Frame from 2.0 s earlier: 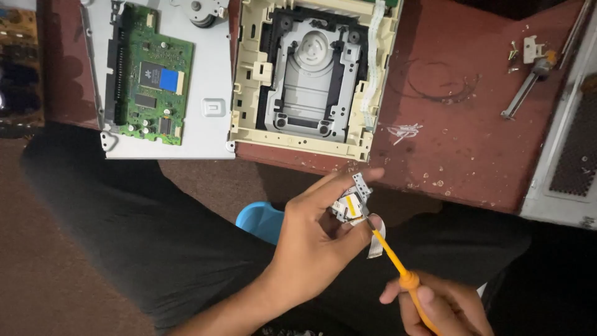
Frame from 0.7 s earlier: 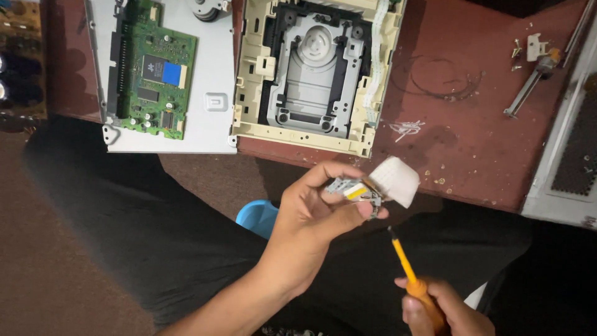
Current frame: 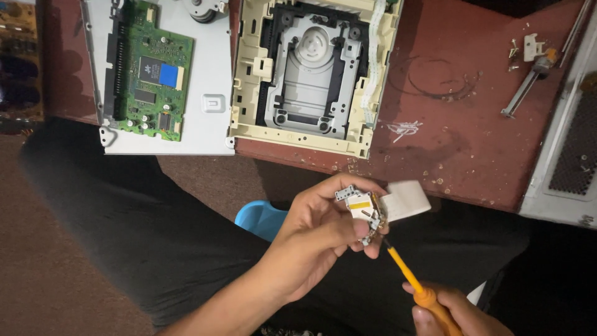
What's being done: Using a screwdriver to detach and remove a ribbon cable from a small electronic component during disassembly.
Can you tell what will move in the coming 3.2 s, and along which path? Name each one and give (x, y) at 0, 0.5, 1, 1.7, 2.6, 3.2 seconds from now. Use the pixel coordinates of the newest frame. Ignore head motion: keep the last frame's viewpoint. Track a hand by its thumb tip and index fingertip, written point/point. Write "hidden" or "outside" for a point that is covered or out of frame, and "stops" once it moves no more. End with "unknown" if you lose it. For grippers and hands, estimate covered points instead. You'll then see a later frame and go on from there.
yellow-orange screwdriver: (423, 295) (424, 296) (422, 295) (441, 285) (448, 273) (451, 274)
right hand: (416, 309)/(409, 285) (417, 305)/(412, 285) (419, 300)/(409, 286) (434, 287)/(444, 267) (448, 282)/(462, 256) (468, 280)/(467, 266)

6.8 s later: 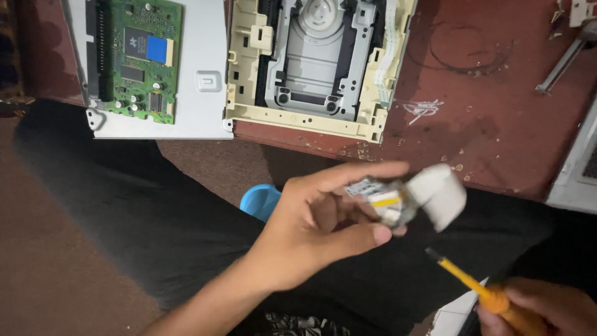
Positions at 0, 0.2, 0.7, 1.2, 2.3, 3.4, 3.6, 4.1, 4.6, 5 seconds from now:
yellow-orange screwdriver: (491, 297) (496, 294) (468, 299) (454, 287) (432, 279) (406, 276) (411, 279) (440, 251) (505, 207) (478, 210)
optical pickup unit with white ribbon cable: (388, 202) (398, 206) (397, 211) (398, 204) (375, 196) (373, 204) (380, 206) (419, 198) (489, 115) (491, 122)
left hand: (387, 236)/(401, 171) (387, 230)/(403, 172) (386, 225)/(406, 182) (377, 201)/(368, 199) (386, 209)/(375, 183) (382, 214)/(364, 204) (386, 212)/(371, 207) (415, 213)/(412, 203) (496, 128)/(487, 110) (501, 129)/(490, 117)
right hand: (487, 299)/(495, 314) (490, 312)/(509, 284) (469, 324)/(475, 282) (466, 308)/(461, 271) (434, 302)/(445, 269) (417, 288)/(380, 291) (424, 289)/(392, 306) (434, 258)/(428, 253) (495, 222)/(493, 209) (473, 223)/(456, 213)

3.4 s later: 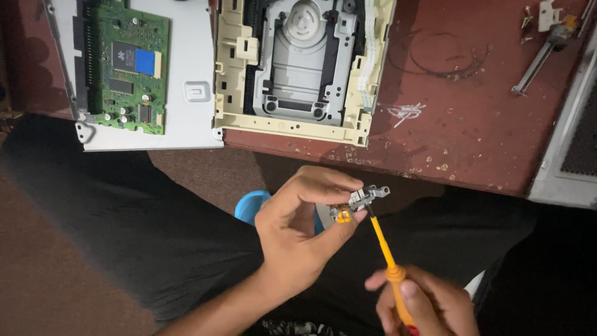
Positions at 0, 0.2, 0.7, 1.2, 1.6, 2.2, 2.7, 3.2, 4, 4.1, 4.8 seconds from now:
yellow-orange screwdriver: (395, 273) (399, 276) (426, 246) (484, 201) (459, 205) (453, 206) (464, 183) (489, 166) (534, 134) stops
optical pickup unit with white ribbon cable: (355, 203) (362, 204) (397, 195) (457, 114) (460, 120) (459, 123) (472, 105) (500, 83) (521, 61) stops
left hand: (365, 212)/(347, 202) (368, 210)/(353, 205) (394, 209)/(391, 200) (464, 125)/(454, 109) (469, 127)/(458, 115) (466, 129)/(459, 127) (461, 111)/(468, 116) (486, 91)/(486, 103) (498, 77)/(516, 62) (498, 79)/(515, 63) (495, 84)/(513, 71)
right hand: (405, 283)/(371, 289) (411, 284)/(383, 303) (420, 253)/(414, 249) (475, 215)/(473, 203) (454, 217)/(439, 209) (461, 220)/(423, 214) (467, 196)/(457, 192) (502, 183)/(500, 170) (544, 152)/(557, 139) (539, 149)/(559, 141) (537, 147)/(558, 145)

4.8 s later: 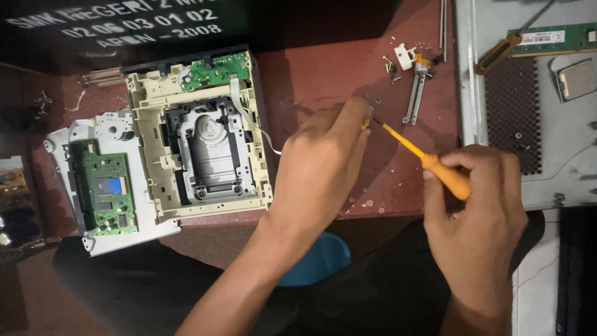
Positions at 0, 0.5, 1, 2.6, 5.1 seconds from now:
yellow-orange screwdriver: (427, 160) (422, 164) (423, 162) (436, 190) (394, 307)
optical pickup unit with white ribbon cable: (368, 116) (367, 117) (365, 116) (377, 129) (257, 273)
left hand: (359, 133)/(358, 124) (360, 135)/(360, 116) (356, 130)/(353, 122) (381, 133)/(372, 130) (249, 276)/(251, 266)
right hand: (435, 169)/(448, 164) (420, 174)/(442, 150) (432, 171)/(439, 161) (447, 202)/(445, 187) (399, 325)/(380, 306)

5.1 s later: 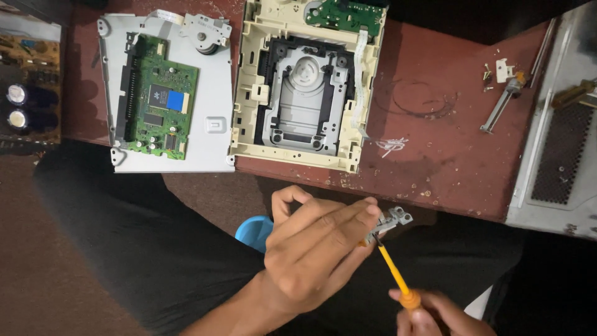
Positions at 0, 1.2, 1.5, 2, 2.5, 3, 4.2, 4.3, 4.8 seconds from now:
yellow-orange screwdriver: (409, 297) (434, 270) (445, 270) (443, 253) (442, 247) (435, 244) (458, 244) (468, 242) (487, 242)
optical pickup unit with white ribbon cable: (383, 226) (418, 200) (426, 194) (421, 183) (422, 180) (424, 176) (389, 180) (385, 203) (416, 177)
left hand: (372, 228)/(376, 219) (407, 207)/(409, 190) (417, 199)/(416, 188) (417, 185)/(414, 180) (412, 181)/(416, 170) (416, 179)/(418, 167) (397, 179)/(390, 161) (396, 205)/(368, 194) (465, 180)/(445, 170)
right hand: (413, 313)/(393, 294) (451, 280)/(430, 260) (428, 267)/(456, 251) (444, 265)/(449, 246) (453, 260)/(441, 250) (440, 252)/(441, 247) (462, 256)/(468, 244) (473, 252)/(469, 242) (491, 254)/(488, 244)

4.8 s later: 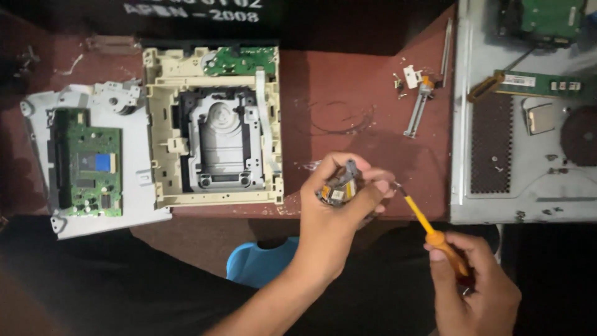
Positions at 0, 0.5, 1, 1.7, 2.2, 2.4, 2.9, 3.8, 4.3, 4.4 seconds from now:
yellow-orange screwdriver: (434, 237) (443, 234) (445, 238) (415, 278) (385, 268) (420, 279) (414, 280) (448, 318) (455, 305) (458, 310)
optical pickup unit with white ribbon cable: (340, 188) (370, 149) (352, 145) (313, 255) (319, 270) (346, 260) (348, 259) (343, 273) (350, 267) (346, 273)
left hand: (383, 184)/(365, 177) (375, 148)/(380, 132) (385, 141)/(382, 137) (282, 204)/(353, 254) (271, 234)/(360, 246) (335, 300)/(332, 235) (339, 276)/(333, 255) (310, 290)/(329, 259) (327, 290)/(336, 258) (322, 284)/(331, 264)
right hand: (438, 249)/(436, 238) (447, 246)/(447, 235) (449, 250)/(448, 240) (377, 279)/(394, 276) (334, 278)/(364, 276) (362, 270)/(393, 281) (362, 272)/(383, 283) (365, 294)/(403, 310) (376, 279)/(413, 300) (374, 284)/(416, 299)

